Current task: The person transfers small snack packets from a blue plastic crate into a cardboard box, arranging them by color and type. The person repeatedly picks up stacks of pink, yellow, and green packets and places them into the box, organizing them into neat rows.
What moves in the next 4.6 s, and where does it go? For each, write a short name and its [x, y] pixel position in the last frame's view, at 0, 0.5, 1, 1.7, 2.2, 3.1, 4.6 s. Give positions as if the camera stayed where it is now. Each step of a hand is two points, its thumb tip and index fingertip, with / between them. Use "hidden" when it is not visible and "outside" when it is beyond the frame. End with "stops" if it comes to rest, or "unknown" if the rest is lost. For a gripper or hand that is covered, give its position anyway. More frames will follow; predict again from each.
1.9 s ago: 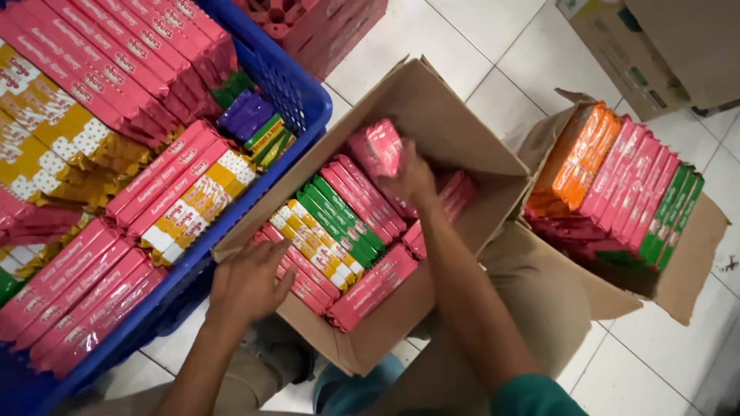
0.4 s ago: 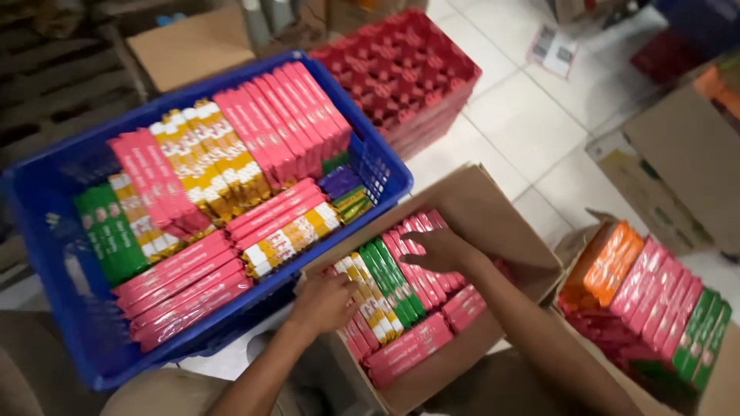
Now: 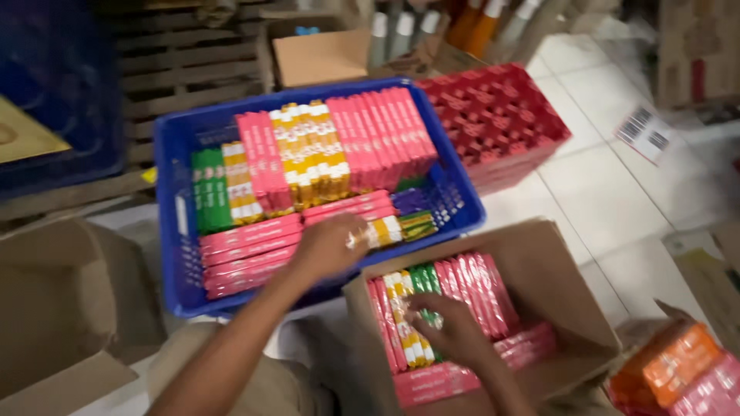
stack of pink wafer packets: [262, 162] [260, 152] [251, 161] [298, 138] [477, 252] [525, 264] [509, 275]
left hand: [364, 241]/[365, 225] [285, 169]/[273, 155] [265, 173]/[212, 160] [296, 157]/[278, 150] [452, 284]/[436, 236] [416, 289]/[417, 273] [416, 286]/[411, 274]
right hand: [408, 317]/[406, 310] [394, 325]/[394, 319] [399, 325]/[395, 316] [401, 305]/[395, 290] [513, 274]/[507, 233] [508, 278]/[537, 246] [470, 274]/[483, 257]

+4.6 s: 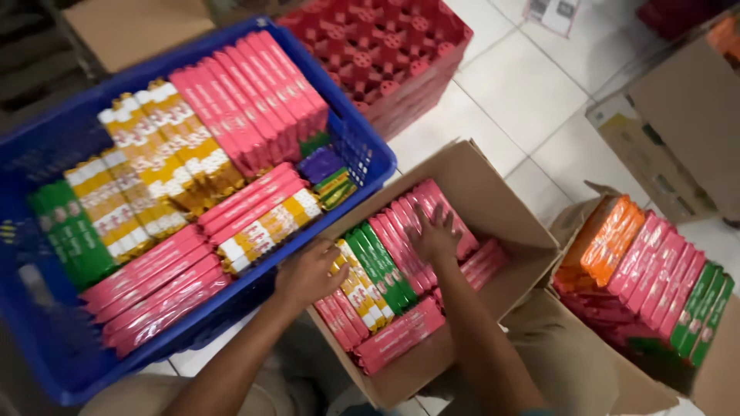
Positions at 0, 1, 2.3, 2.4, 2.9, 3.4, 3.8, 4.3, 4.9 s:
stack of pink wafer packets: [443, 216] [426, 204] stops
stack of yellow and white wafer packets: [145, 159] [135, 148] [242, 141] [314, 177] [437, 238] [433, 240] [434, 242] [444, 230] [444, 230]
stack of yellow and white wafer packets: [191, 136] [191, 136] [191, 136] [191, 136] [191, 136] [191, 136] [191, 136] [168, 127] [162, 152]
left hand: [346, 265]/[338, 255] [187, 179]/[179, 163] [262, 186]/[212, 140] [316, 230]/[279, 172] [331, 312]/[346, 285] [324, 302]/[343, 281] [261, 174]/[248, 165] [228, 163]/[206, 134] [186, 161]/[128, 156]
right hand: [406, 226]/[416, 204] [317, 343]/[296, 307] [348, 240]/[360, 189] [358, 237]/[378, 178] [428, 227]/[465, 217] [428, 231]/[448, 226] [431, 221]/[463, 202] [385, 239]/[390, 227] [379, 246]/[376, 232]

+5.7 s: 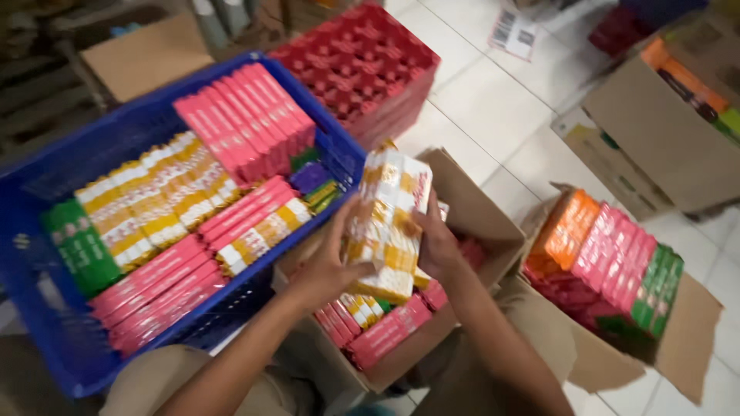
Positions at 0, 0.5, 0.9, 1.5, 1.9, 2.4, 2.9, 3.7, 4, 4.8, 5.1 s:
stack of yellow and white wafer packets: [388, 222] [449, 243] [453, 254] [466, 251] stops
stack of pink wafer packets: [216, 138] [216, 138] [216, 138] [216, 138] [216, 138] [200, 134] [201, 142] [396, 224] [425, 226] [433, 218] [433, 216]
left hand: [382, 269]/[351, 192] [347, 316]/[352, 278] [348, 312]/[351, 275] [288, 224]/[290, 224] [249, 159]/[227, 132] [240, 149]/[214, 147] [210, 150]/[185, 142] [377, 282]/[361, 210] [363, 280]/[358, 240] [339, 289]/[347, 259] [325, 266]/[327, 244]
right hand: [405, 207]/[418, 177] [461, 211]/[474, 221] [458, 230]/[471, 232] [370, 255]/[360, 228] [354, 259]/[350, 238] [354, 270]/[348, 248] [356, 271]/[351, 247] [412, 206]/[422, 192] [430, 205]/[446, 195] [415, 212]/[429, 193] [394, 220]/[393, 209]

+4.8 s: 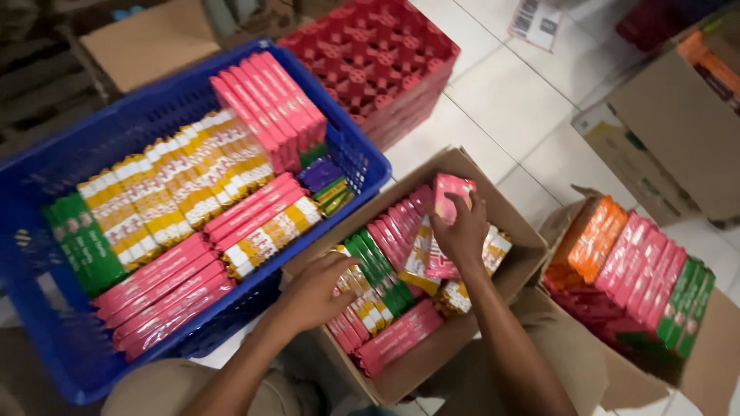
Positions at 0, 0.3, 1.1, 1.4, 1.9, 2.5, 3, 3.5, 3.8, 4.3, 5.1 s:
stack of pink wafer packets: [257, 116] [257, 116] [244, 110] [240, 118] [236, 101] [411, 229] [467, 230] [491, 232] [484, 242] stops
stack of pink wafer packets: [293, 97] [293, 97] [293, 97] [293, 97] [293, 97] [293, 97] [293, 97] [293, 97] [293, 97] [293, 97] [273, 89]
left hand: [352, 296]/[361, 264] [338, 272]/[340, 248] [283, 115]/[257, 115] [260, 112]/[218, 89] [233, 91]/[198, 63] [432, 249]/[392, 171] [353, 287]/[357, 242] [353, 295]/[356, 254] [351, 296]/[353, 255] [335, 238]/[333, 216] [301, 93]/[270, 77]
right hand: [432, 214]/[447, 195] [411, 224]/[410, 213] [383, 243]/[375, 226] [384, 247]/[373, 230] [370, 236]/[369, 222] [431, 221]/[438, 193] [462, 218]/[491, 200] [465, 228]/[525, 200] [472, 237]/[504, 218] [408, 247]/[413, 212] [405, 224]/[409, 196]

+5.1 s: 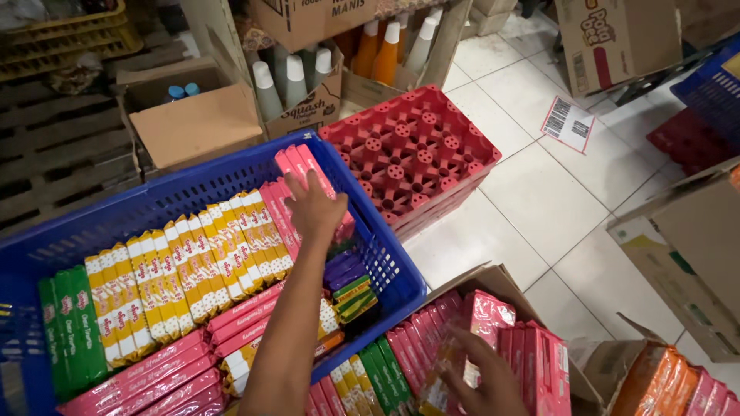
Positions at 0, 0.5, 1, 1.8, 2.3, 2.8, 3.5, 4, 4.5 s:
stack of pink wafer packets: [312, 185] [292, 216] [382, 354] [391, 413] [400, 415] outside stops
left hand: [341, 194]/[312, 172] [286, 219]/[259, 198] [386, 411]/[355, 326] outside [260, 338]/[258, 312] [277, 323]/[281, 304] [335, 325]/[340, 316] [330, 318]/[331, 310] [299, 370]/[282, 319]
right hand: [442, 366]/[448, 329] [455, 366]/[468, 315] [425, 368]/[428, 330] [389, 399]/[410, 359] [402, 401]/[411, 360] [373, 406]/[375, 374] [369, 404]/[369, 374] [372, 403]/[372, 371] [380, 406]/[377, 372]

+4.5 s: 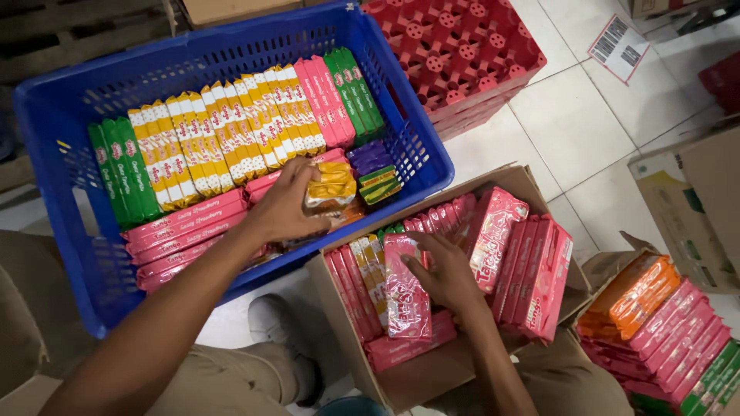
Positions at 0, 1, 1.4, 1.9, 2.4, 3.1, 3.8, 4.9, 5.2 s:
stack of pink wafer packets: [407, 285] [407, 285] [407, 285] [407, 285] [407, 285] [369, 289] [362, 280] [367, 297] [367, 297]
stack of yellow and white wafer packets: [321, 194] [481, 297] [489, 281] [451, 242] [446, 246] [446, 246] [446, 246] [452, 241] [450, 234]
left hand: [334, 225]/[320, 181] [456, 243]/[430, 178] [366, 298]/[370, 263] [347, 308]/[345, 293] [347, 307]/[347, 297] [342, 313]/[341, 281] [344, 308]/[338, 273] [339, 312]/[339, 287] [338, 310]/[339, 286]
right hand: [403, 259]/[403, 233] [428, 330]/[491, 218] [470, 264]/[481, 233] [442, 209]/[445, 204] [392, 315]/[417, 278] [376, 316]/[385, 276] [356, 323]/[381, 271] [402, 257]/[418, 235] [406, 255]/[422, 229]

